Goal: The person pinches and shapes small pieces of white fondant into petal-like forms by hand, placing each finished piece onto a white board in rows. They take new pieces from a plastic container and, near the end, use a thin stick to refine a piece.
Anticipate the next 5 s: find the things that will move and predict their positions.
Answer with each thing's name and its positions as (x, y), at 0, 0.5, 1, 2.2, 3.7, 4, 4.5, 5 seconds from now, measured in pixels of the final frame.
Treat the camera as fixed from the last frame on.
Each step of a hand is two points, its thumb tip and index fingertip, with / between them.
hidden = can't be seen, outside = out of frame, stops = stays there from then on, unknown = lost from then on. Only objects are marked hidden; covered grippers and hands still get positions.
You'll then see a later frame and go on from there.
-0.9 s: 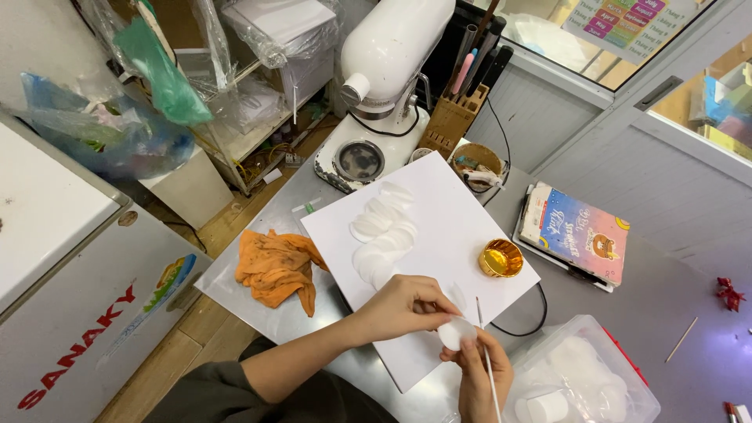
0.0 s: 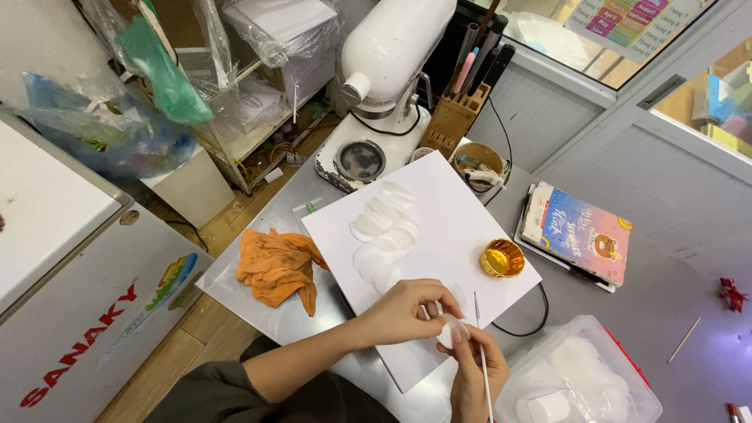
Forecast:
white fondant petal: (456, 330) (451, 344) (462, 330) (463, 352) (462, 348) (463, 349) (456, 326) (457, 334)
thin white brush: (484, 362) (486, 362) (486, 363) (488, 361) (489, 375) (487, 379) (513, 373) (508, 360)
left hand: (440, 325)/(453, 319) (430, 332)/(441, 338) (450, 324)/(439, 315) (441, 375)/(461, 335) (445, 335)/(460, 333) (447, 340)/(460, 334) (437, 306)/(463, 321) (438, 311)/(459, 327)
right hand: (460, 335)/(461, 325) (474, 354)/(462, 346) (462, 340)/(470, 329) (464, 364)/(469, 349) (445, 356)/(467, 345) (449, 355)/(467, 347) (465, 354)/(498, 345) (470, 343)/(490, 343)

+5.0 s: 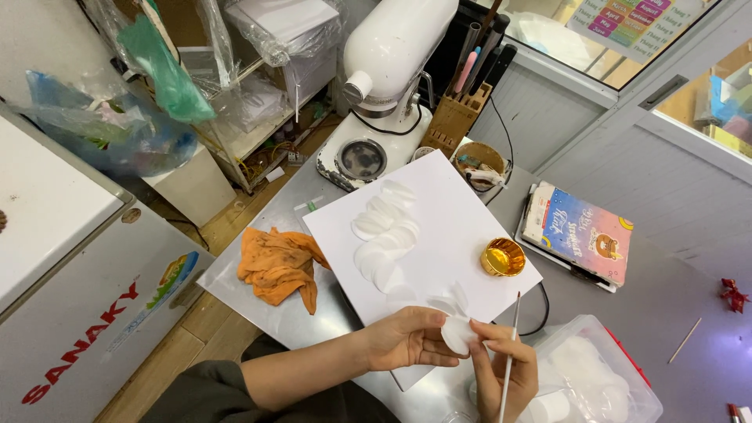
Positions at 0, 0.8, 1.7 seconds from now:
thin white brush: (510, 361) (502, 362) (498, 379)
left hand: (440, 312)/(461, 328) (446, 328)/(468, 330) (438, 310)/(462, 320)
right hand: (472, 344)/(492, 343) (445, 350)/(494, 330) (458, 351)/(479, 347)

